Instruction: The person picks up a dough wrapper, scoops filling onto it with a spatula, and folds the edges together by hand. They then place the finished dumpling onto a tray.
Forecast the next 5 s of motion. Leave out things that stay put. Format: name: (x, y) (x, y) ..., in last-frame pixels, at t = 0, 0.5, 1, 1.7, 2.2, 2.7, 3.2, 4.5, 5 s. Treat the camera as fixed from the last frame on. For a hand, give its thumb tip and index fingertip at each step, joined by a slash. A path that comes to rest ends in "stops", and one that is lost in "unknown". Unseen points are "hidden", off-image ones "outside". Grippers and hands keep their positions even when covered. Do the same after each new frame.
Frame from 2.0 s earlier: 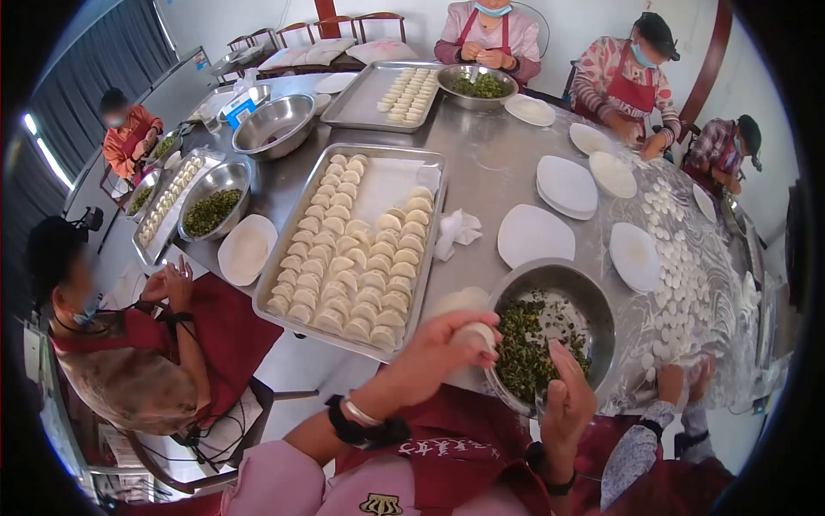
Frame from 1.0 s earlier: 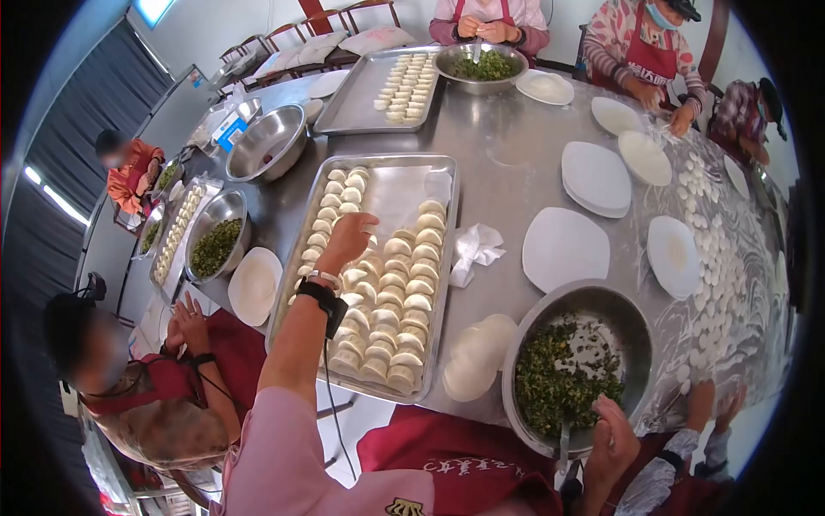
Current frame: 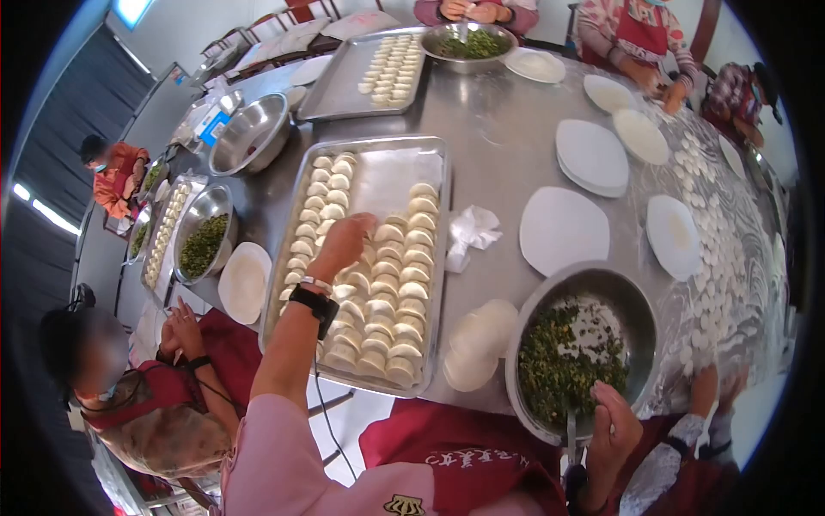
round dough wrapper: (492, 322) (492, 322) (495, 322) (469, 348) (491, 387) (488, 391) (501, 399) stops
flat metal spatula: (571, 432) (571, 432) (570, 428) (605, 420) (621, 397) (590, 390) (600, 375) (619, 354) (599, 353)
left hand: (358, 233)/(374, 221) (426, 337)/(437, 307) (475, 341)/(490, 327) (476, 358)/(476, 352) (488, 395)/(499, 367) (489, 403)/(504, 375) (502, 413)/(517, 387) (501, 413)/(515, 386) (498, 407)/(513, 383)
right hand: (600, 406)/(600, 392) (588, 426)/(584, 410) (577, 458)/(571, 445) (618, 434)/(619, 425) (640, 399)/(638, 395) (617, 410)/(618, 400) (623, 387)/(620, 378) (640, 364)/(638, 360) (621, 358)/(617, 354)

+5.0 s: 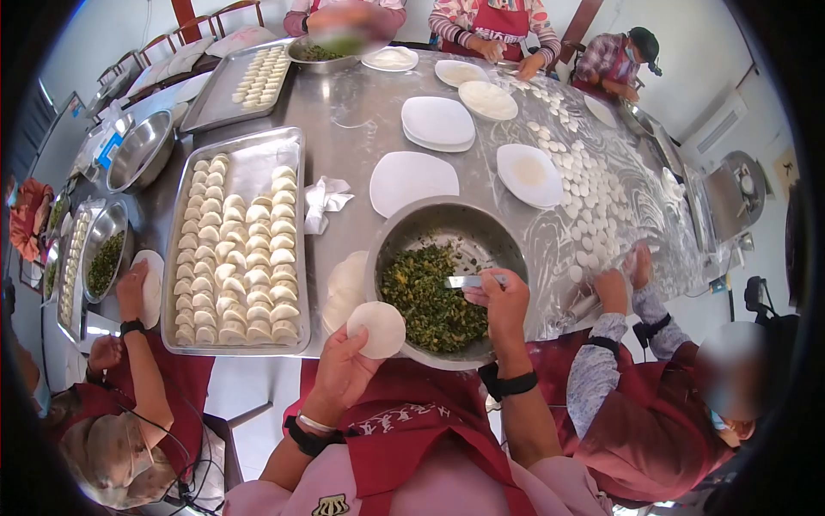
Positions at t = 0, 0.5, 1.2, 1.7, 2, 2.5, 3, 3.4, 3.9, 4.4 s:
round dough wrapper: (376, 330) (372, 323) (400, 297) (392, 295) (402, 305) (380, 310) (376, 310) (385, 307) stops
flat metal spatula: (469, 281) (466, 282) (452, 288) (436, 297) (444, 310) (493, 273) (465, 278) (471, 274) (465, 280) (462, 281)
left hand: (365, 327)/(378, 309) (358, 319)/(370, 301) (376, 283)/(402, 269) (364, 277)/(394, 265) (374, 289)/(402, 277) (349, 295)/(377, 282) (348, 298)/(371, 281) (357, 295)/(379, 276) (350, 298)/(372, 280) (357, 295)/(381, 280)
right hand: (486, 273)/(482, 271) (487, 273)/(482, 273) (487, 291)/(479, 286) (479, 314)/(472, 306) (484, 303)/(473, 300) (521, 272)/(515, 269) (496, 271)/(490, 270) (507, 272)/(500, 269) (485, 270)/(481, 271) (499, 278)/(490, 275)

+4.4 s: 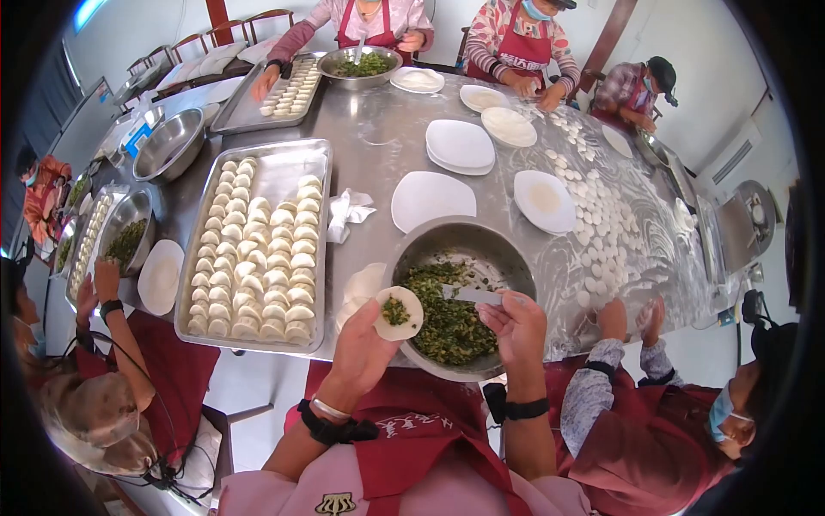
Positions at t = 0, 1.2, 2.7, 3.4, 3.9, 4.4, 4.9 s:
round dough wrapper: (397, 313) (417, 333) (439, 340) (442, 343) (434, 321) (441, 328) (445, 331)
flat metal spatula: (473, 295) (459, 325) hidden hidden hidden hidden hidden
left hand: (375, 299)/(398, 288) (392, 309)/(424, 309) (423, 323)/(449, 315) (448, 356)/(453, 327) (431, 326)/(431, 298) (437, 334)/(436, 309) (445, 342)/(445, 314)
right hand: (509, 295)/(500, 292) (498, 314)/(490, 313) (450, 363)/(449, 346) (450, 344)/(461, 313) (457, 335)/(465, 311) (452, 336)/(459, 320) (456, 344)/(468, 313)

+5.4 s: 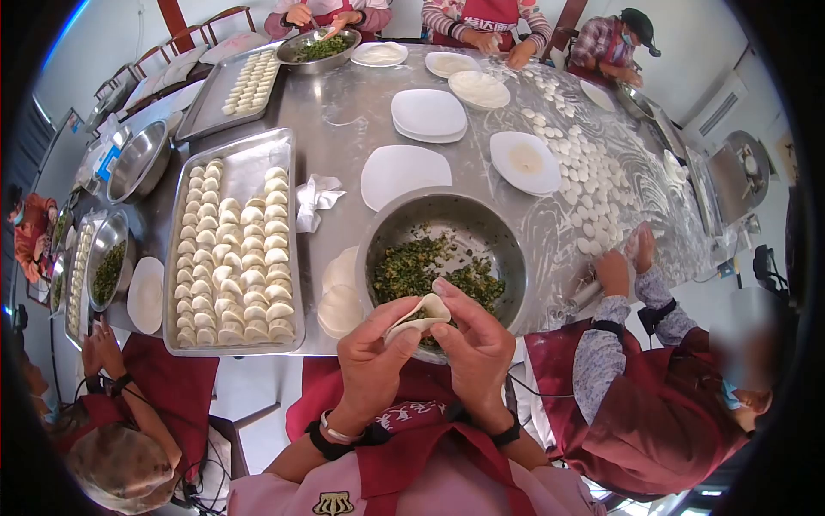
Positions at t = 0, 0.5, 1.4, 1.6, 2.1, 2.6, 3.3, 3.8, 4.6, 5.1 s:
round dough wrapper: (419, 317) (411, 314) (426, 308) (420, 308) (415, 316) (411, 324) (409, 332) (413, 333) (414, 323) (412, 331)
right hand: (432, 328)/(441, 297) (561, 273)/(570, 254) (445, 318)/(452, 296) (438, 316)/(444, 302) (426, 329)/(436, 284) (424, 327)/(430, 311) (422, 336)/(428, 317) (420, 337)/(423, 315) (428, 324)/(427, 305) (425, 326)/(426, 314)

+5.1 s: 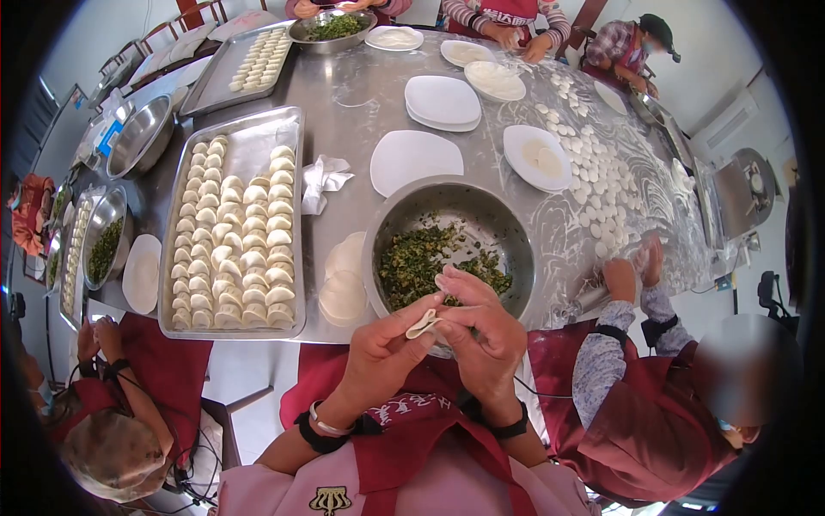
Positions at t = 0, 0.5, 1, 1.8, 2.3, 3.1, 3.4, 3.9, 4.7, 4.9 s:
left hand: (430, 338)/(433, 296) (429, 339)/(436, 295) (424, 340)/(428, 290) (428, 343)/(429, 289) (419, 348)/(422, 294) (422, 345)/(425, 311) (422, 347)/(423, 309) (381, 319)/(413, 297) (389, 319)/(419, 291) (391, 320)/(422, 294)
right hand: (438, 321)/(440, 309) (423, 340)/(429, 303) (423, 331)/(426, 320) (418, 338)/(419, 328) (415, 336)/(417, 314) (405, 342)/(407, 314) (401, 342)/(399, 311) (404, 334)/(405, 294) (418, 338)/(426, 302) (422, 332)/(427, 312)

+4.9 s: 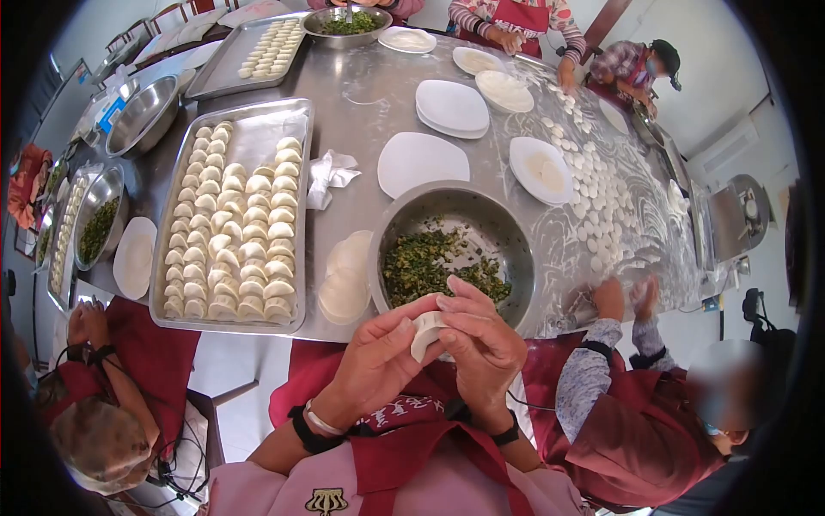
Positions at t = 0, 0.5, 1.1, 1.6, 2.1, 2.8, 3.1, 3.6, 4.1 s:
round dough wrapper: (428, 333) (432, 336) (426, 350) (430, 342) (430, 335) (435, 346) (433, 345) stops
left hand: (405, 321)/(435, 296) (408, 323)/(438, 302) (403, 324)/(446, 319) (428, 344)/(452, 314) (425, 345)/(433, 307) (431, 348)/(441, 319) (430, 347)/(441, 322) (432, 350)/(442, 321) (434, 349)/(438, 314)
right hand: (435, 334)/(442, 315) (434, 335)/(440, 314) (429, 360)/(428, 335) (435, 348)/(438, 332) (435, 335)/(438, 321) (432, 335)/(436, 326) (432, 338)/(436, 329) (425, 351)/(430, 324) (424, 340)/(426, 316)

